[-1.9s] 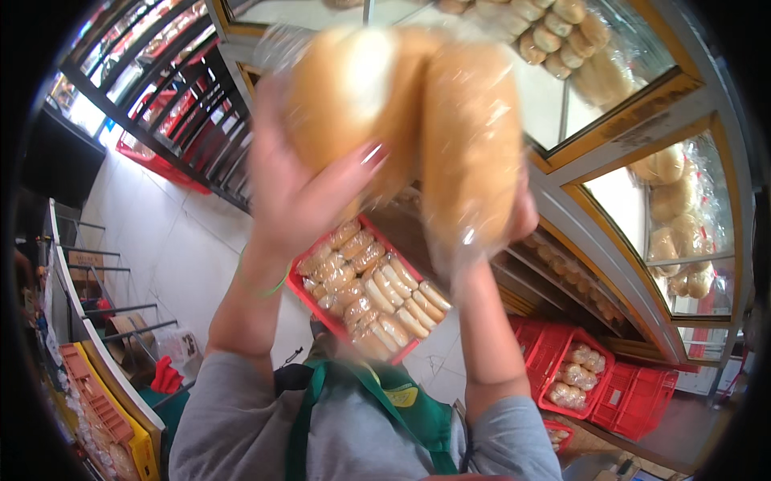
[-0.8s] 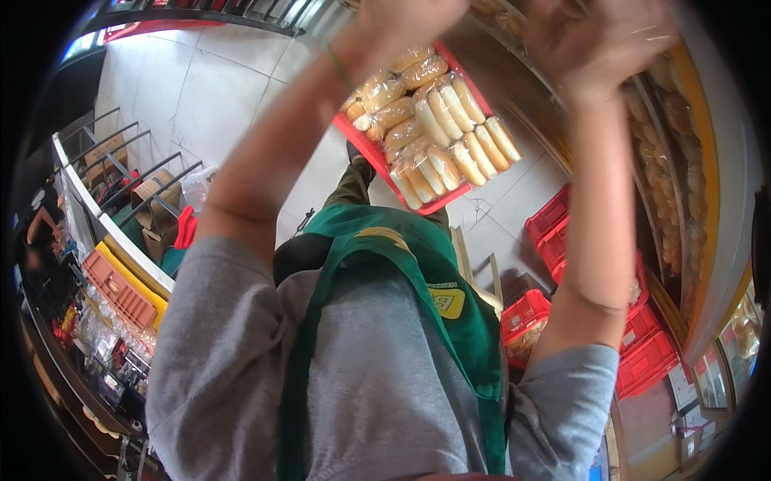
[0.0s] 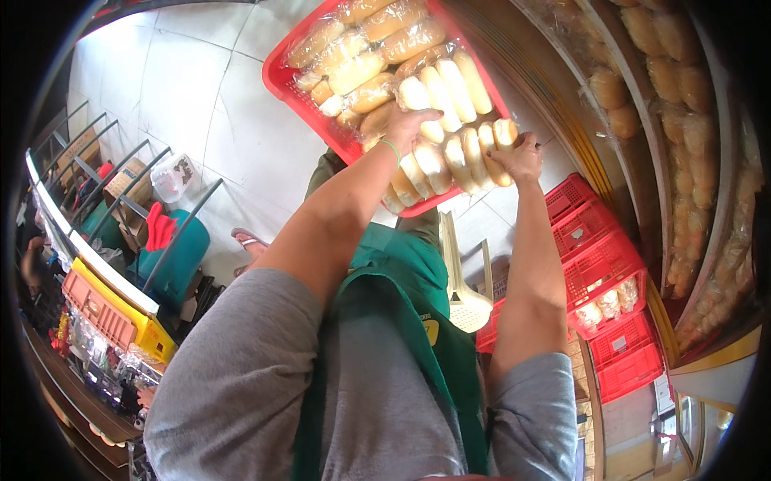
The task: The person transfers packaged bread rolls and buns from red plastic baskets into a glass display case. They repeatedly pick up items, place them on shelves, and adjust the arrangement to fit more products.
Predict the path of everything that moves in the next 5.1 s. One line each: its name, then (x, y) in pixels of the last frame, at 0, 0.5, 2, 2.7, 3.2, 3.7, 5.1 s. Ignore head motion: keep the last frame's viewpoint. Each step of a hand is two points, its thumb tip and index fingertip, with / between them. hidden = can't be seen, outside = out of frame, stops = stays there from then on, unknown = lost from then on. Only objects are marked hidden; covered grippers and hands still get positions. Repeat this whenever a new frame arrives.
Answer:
pack of long bread rolls: (417, 176) (417, 176) (417, 176) (431, 185) hidden hidden hidden
left hand: (444, 113)/(417, 101) (405, 117)/(394, 71) (402, 88)/(413, 64) (425, 196)/(427, 156) unknown
right hand: (491, 155)/(522, 137) (533, 181)/(518, 141) unknown

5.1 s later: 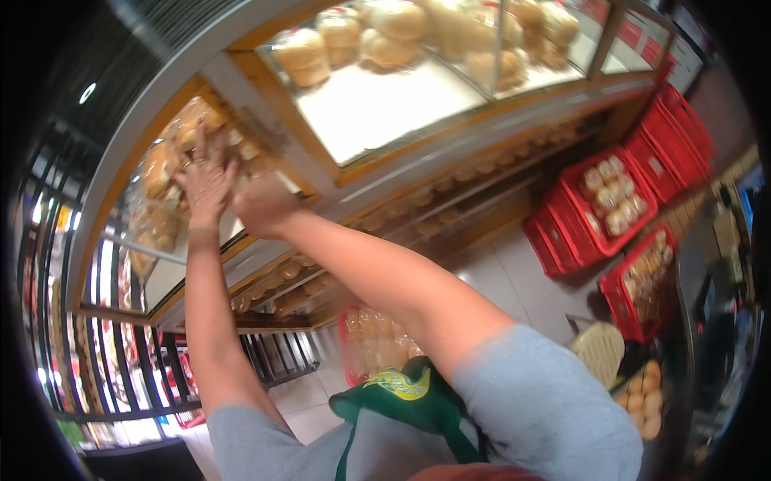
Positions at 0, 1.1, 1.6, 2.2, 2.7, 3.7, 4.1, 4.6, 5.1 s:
red-tied bag of round buns: (393, 32) (387, 39) (372, 64) (352, 76) (363, 96) (370, 61) (379, 65) (383, 61) (437, 68)
left hand: (239, 157)/(232, 127) (238, 209)/(213, 196) (235, 213)/(215, 202) (236, 213)/(220, 206) (240, 213)/(224, 208) (234, 218)/(224, 214) (236, 215)/(224, 212) (236, 217)/(225, 211) (250, 198)/(237, 200)
right hand: (256, 209)/(259, 209) (365, 32)/(412, 20) (351, 80)/(332, 55) (339, 93)/(331, 55) (318, 70)/(340, 58) (359, 70)/(360, 24) (371, 56)/(398, 32) (378, 46)/(377, 24) (463, 56)/(428, 65)

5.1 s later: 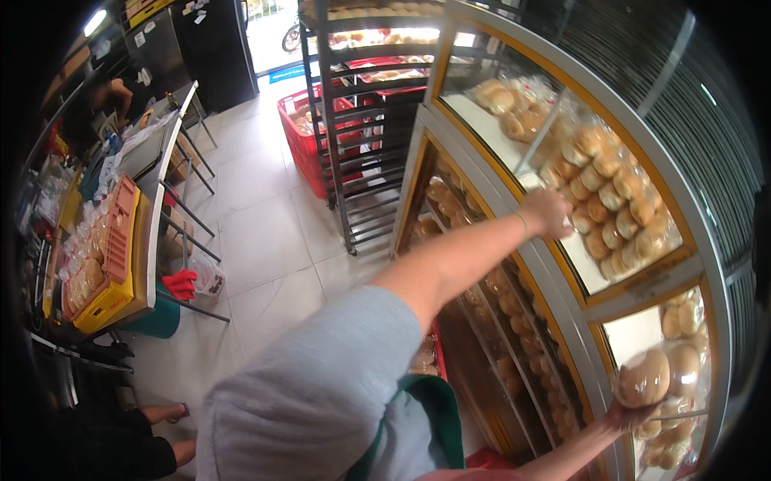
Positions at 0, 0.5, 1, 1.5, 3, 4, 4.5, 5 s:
red-tied bag of round buns: (653, 375) (528, 428) (476, 460) (599, 422) (613, 398) (433, 421) (304, 241) (274, 158)
small bag of round buns: (676, 293) (676, 293) (676, 293) (676, 293) (671, 318) (320, 330) (227, 295) (218, 211)
left hand: (569, 232)/(563, 215) (569, 231)/(569, 219) (552, 206)/(552, 197) (604, 349)/(619, 350) (686, 314)/(689, 310) (351, 317)/(360, 312) (234, 272)/(235, 271) (221, 198)/(223, 199)
right hand: (663, 396)/(656, 368) (532, 444)/(554, 433) (483, 463)/(504, 466) (583, 434)/(630, 432) (597, 419)/(644, 396) (425, 421)/(464, 414) (289, 247)/(310, 210) (266, 158)/(280, 138)

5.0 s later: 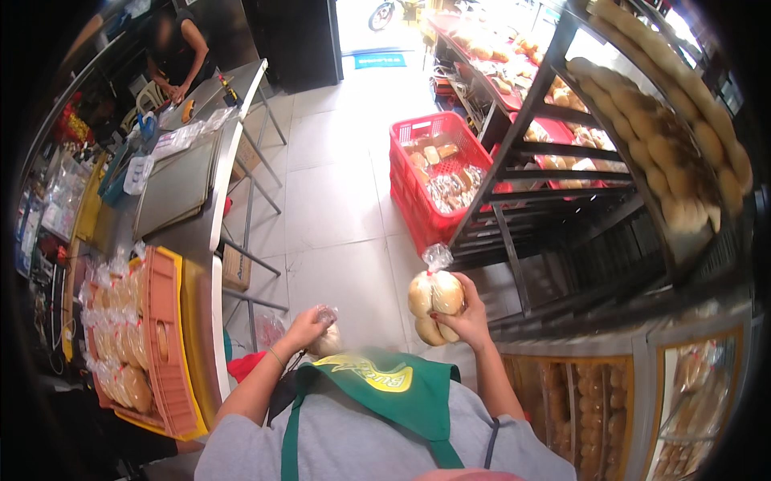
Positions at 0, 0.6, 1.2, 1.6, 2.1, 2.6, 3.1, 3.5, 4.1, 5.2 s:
red-tied bag of round buns: (436, 304) (440, 130) (444, 73) (458, 82) (502, 59) (530, 38) (529, 56) (525, 50) hidden hidden
small bag of round buns: (325, 338) (327, 155) (362, 78) (411, 56) (504, 22) (532, 54) (529, 40) hidden hidden hidden
left hand: (331, 320)/(330, 315) (327, 144)/(333, 141) (362, 71)/(366, 72) (417, 54)/(420, 55) (510, 7)/(514, 8) (556, 50)/(558, 52) (528, 54)/(540, 52) (528, 47)/(540, 46) (395, 91)/(395, 97) (383, 187)/(379, 197)
right hand: (431, 316)/(451, 275) (434, 133)/(457, 116) (439, 73)/(460, 71) (455, 80)/(476, 83) (498, 57)/(518, 63) (523, 39)/(542, 39) (524, 58)/(541, 58) (500, 57)/(511, 50) (341, 78)/(344, 84) (274, 183)/(277, 186)

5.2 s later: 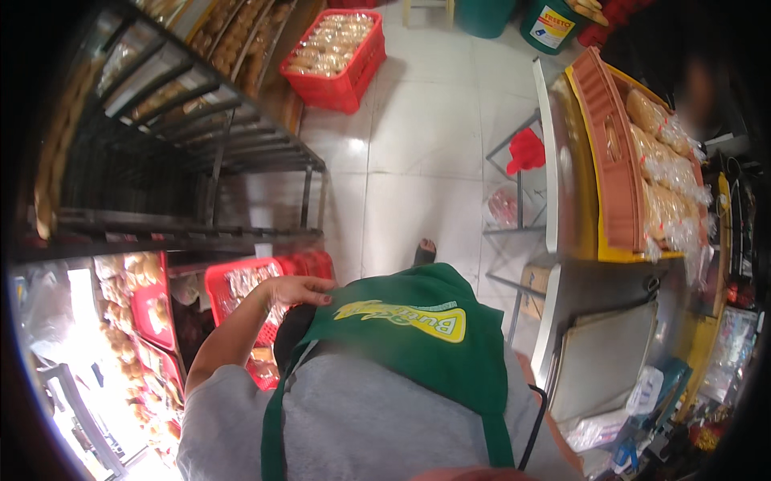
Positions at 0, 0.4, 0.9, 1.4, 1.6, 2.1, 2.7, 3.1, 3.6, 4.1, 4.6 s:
left hand: (330, 305)/(343, 302) (303, 277)/(317, 276) (388, 30)/(394, 24) outside/(455, 3) outside (537, 1)/(540, 6) (571, 16)/(569, 21) (574, 22)/(573, 27) (599, 18)/(596, 22) (629, 31)/(627, 33) (647, 37)/(643, 39)
right hand: (484, 357)/(482, 354) (468, 162)/(473, 166) (489, 48)/(493, 54) (521, 2)/(522, 4) outside/(540, 0) (594, 24)/(594, 26) (628, 49)/(628, 50) (641, 68)/(639, 71) (640, 96)/(638, 98) (651, 71)/(650, 73) (665, 113)/(664, 113)

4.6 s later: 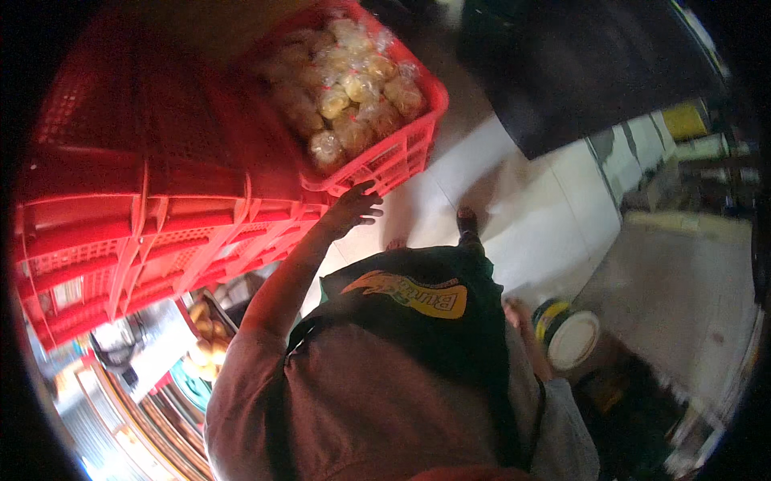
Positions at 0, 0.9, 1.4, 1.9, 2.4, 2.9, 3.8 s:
red crate of bagged buns: (340, 96) (378, 130) (407, 164) (382, 273) (300, 409) (230, 461) (220, 475)
left hand: (371, 200)/(375, 184) (408, 204)/(407, 201) (392, 262)/(389, 261) (351, 360)/(353, 368) (279, 447)/(290, 458) outside outside
right hand: (510, 292)/(508, 293) (492, 84)/(495, 63) (422, 65)/(416, 48) (409, 144)/(412, 147) (346, 240)/(345, 247) (251, 341)/(250, 341) (208, 420)/(209, 416)

